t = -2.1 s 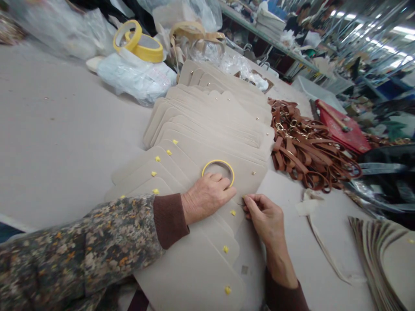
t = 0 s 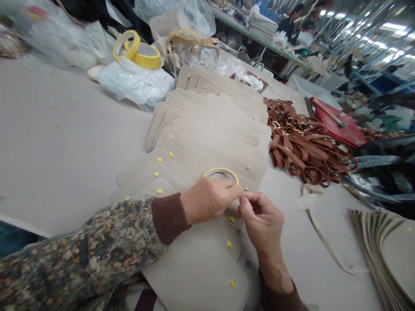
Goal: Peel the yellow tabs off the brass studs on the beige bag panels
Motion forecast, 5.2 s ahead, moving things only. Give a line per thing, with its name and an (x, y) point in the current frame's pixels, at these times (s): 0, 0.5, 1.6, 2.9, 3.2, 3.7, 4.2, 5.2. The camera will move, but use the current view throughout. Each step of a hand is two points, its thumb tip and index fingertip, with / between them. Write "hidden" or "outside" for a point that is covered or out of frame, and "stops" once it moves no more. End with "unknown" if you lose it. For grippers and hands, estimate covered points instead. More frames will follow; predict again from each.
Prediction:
thin yellow tape roll: (221, 180) (223, 179) (218, 177) (220, 177) (217, 170) (213, 170) (212, 170) (221, 178)
small yellow tape tab: hidden (253, 192) (244, 189) hidden hidden hidden hidden hidden
left hand: (235, 195)/(230, 199) (235, 198)/(232, 202) (227, 195)/(226, 198) (233, 193)/(229, 197) (229, 188)/(227, 190) (225, 186)/(224, 188) (223, 185)/(224, 186) (237, 197)/(244, 184)
right hand: (243, 198)/(241, 200) (254, 190)/(253, 193) (246, 189)/(245, 190) (239, 193)/(238, 197) (244, 192)/(244, 194) (238, 194)/(236, 197) (242, 194)/(243, 196) (242, 196)/(236, 194)

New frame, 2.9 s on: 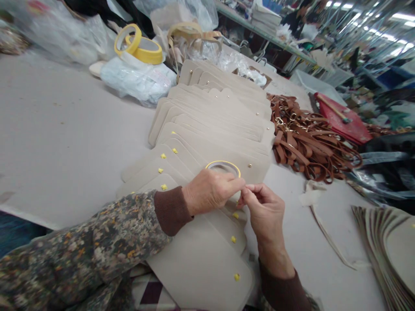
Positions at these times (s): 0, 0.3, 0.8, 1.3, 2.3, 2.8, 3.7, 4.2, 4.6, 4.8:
thin yellow tape roll: (223, 173) (220, 166) (216, 166) (215, 166) (224, 173) (226, 171) (220, 170) (215, 168) (222, 169) (223, 170)
left hand: (237, 189)/(233, 193) (232, 184)/(230, 186) (228, 182)/(227, 184) (227, 181)/(227, 182) (241, 192)/(247, 180) (241, 187)/(236, 193) (230, 187)/(228, 189) (228, 182)/(228, 185) (234, 185)/(243, 180) (239, 190)/(248, 175)
right hand: (243, 189)/(241, 193) (247, 188)/(247, 190) (241, 190)/(239, 193) (245, 190)/(246, 192) (245, 191)/(239, 190) (247, 183)/(246, 188) (248, 178)/(252, 178) (244, 178)/(241, 179) (245, 190)/(242, 186) (245, 189)/(239, 185)

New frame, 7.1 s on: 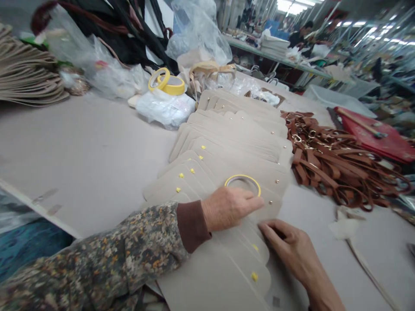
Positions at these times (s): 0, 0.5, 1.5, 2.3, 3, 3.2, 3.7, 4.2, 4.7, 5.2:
left hand: (252, 207)/(258, 207) (263, 218)/(271, 202) (254, 209)/(251, 211) (251, 207)/(250, 210) (262, 208)/(273, 193) (265, 212)/(268, 198) (262, 210)/(258, 214) (251, 203)/(248, 205) (250, 202)/(248, 204) (255, 206)/(252, 208)
right hand: (263, 226)/(261, 232) (270, 220)/(261, 217) (273, 206)/(272, 210) (273, 207)/(270, 209) (272, 213)/(269, 203) (267, 211)/(260, 209) (271, 206)/(269, 209) (265, 209)/(265, 214) (264, 208)/(268, 206) (263, 208)/(260, 210)

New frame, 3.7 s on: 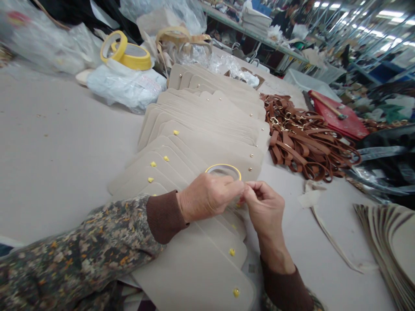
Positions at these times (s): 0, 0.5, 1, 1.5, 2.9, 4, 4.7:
thin yellow tape roll: (223, 175) (216, 169) (215, 169) (219, 170) (227, 162) (224, 163) (222, 164)
small yellow tape tab: hidden hidden hidden hidden hidden (256, 176) (243, 175)
left hand: (236, 191)/(233, 195) (228, 186)/(226, 188) (227, 186)/(226, 187) (231, 188)/(228, 191) (235, 180)/(239, 181) (238, 180)/(234, 182) (236, 181)/(232, 184)
right hand: (245, 186)/(244, 190) (241, 190)/(242, 194) (240, 190)/(245, 187) (240, 189)/(238, 192) (251, 181)/(248, 179) (263, 177)/(261, 173) (245, 177)/(247, 174)

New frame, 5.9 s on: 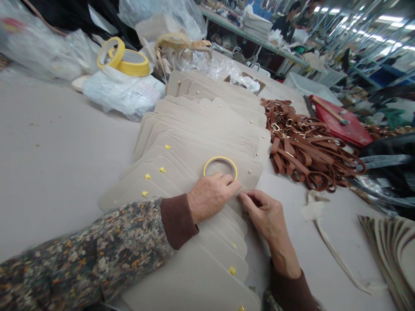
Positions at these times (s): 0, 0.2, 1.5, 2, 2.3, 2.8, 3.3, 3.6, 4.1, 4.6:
thin yellow tape roll: (220, 171) (218, 161) (221, 179) (216, 174) (214, 177) (212, 177) (212, 175) (218, 176) stops
left hand: (232, 189)/(233, 191) (230, 182)/(229, 182) (233, 197)/(232, 201) (229, 194)/(225, 197) (227, 194)/(224, 197) (226, 193)/(224, 197) (226, 194)/(223, 197) (230, 195)/(239, 189) (236, 201)/(243, 190) (236, 198)/(231, 202)
right hand: (242, 196)/(240, 198) (250, 188)/(253, 186) (245, 203)/(238, 204) (246, 197)/(244, 199) (241, 195)/(240, 200) (246, 199)/(245, 201) (239, 200)/(237, 204) (238, 207)/(236, 210) (241, 201)/(234, 202) (243, 196)/(242, 199)

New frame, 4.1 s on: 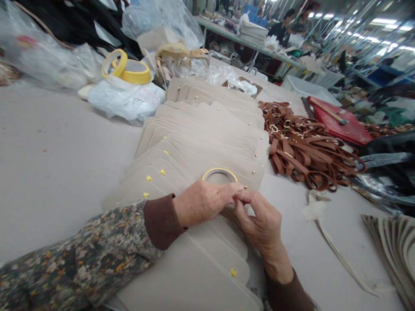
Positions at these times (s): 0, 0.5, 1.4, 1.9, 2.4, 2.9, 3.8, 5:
thin yellow tape roll: (220, 180) (219, 180) (214, 177) (213, 175) (211, 162) (211, 176) (216, 178) (215, 178)
left hand: (235, 201)/(242, 190) (235, 198)/(231, 203) (224, 195)/(223, 198) (226, 193)/(224, 195) (223, 181)/(225, 179) (222, 193)/(223, 195) (232, 199)/(241, 187) (227, 198)/(225, 201)
right hand: (240, 201)/(233, 203) (242, 196)/(241, 200) (246, 188)/(250, 189) (244, 187)/(243, 188) (256, 188)/(255, 184) (244, 191)/(243, 194) (239, 199)/(233, 194) (244, 199)/(244, 205)

